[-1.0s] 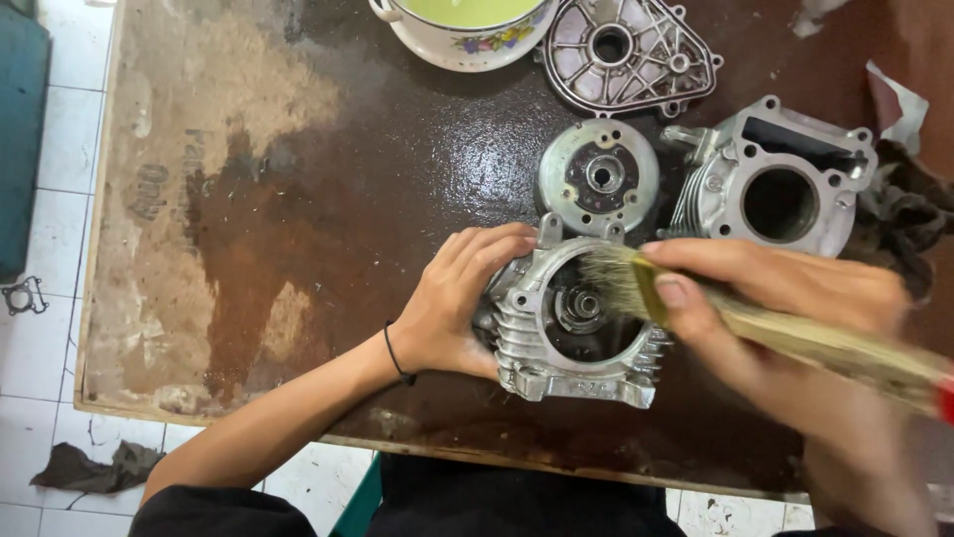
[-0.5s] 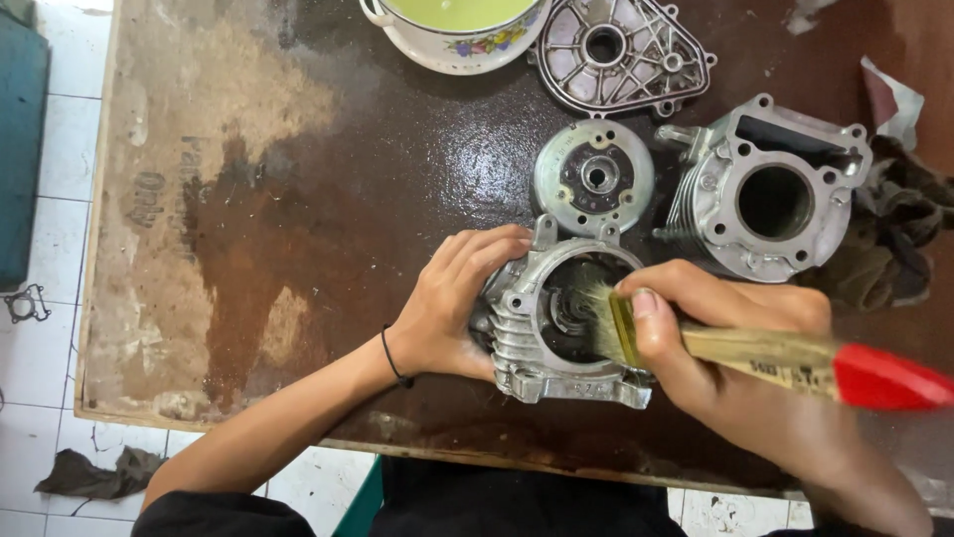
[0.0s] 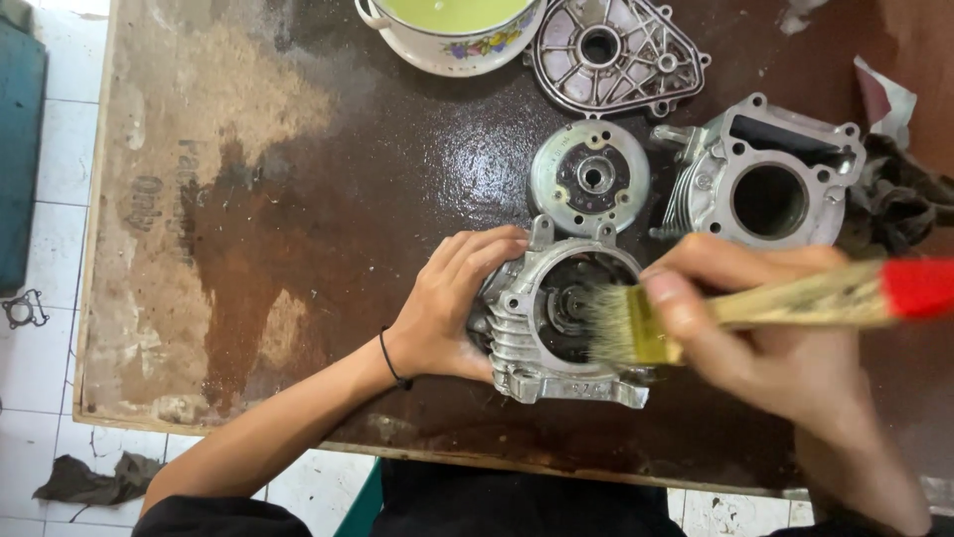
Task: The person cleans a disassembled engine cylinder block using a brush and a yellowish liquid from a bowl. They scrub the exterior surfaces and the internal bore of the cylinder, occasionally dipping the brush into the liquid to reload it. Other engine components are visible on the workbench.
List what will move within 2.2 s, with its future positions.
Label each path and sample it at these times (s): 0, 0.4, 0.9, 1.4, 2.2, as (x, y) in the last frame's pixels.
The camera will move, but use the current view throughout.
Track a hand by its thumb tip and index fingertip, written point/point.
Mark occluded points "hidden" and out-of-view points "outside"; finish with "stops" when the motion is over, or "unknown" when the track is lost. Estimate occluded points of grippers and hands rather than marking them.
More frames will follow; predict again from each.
wooden paintbrush with red-tipped handle: (778, 304) (781, 289) (773, 341) (719, 416) (774, 341)
right hand: (661, 272)/(653, 289) (661, 277)/(646, 288) (647, 274)/(634, 271) (640, 292)/(620, 284) (649, 279)/(636, 276)

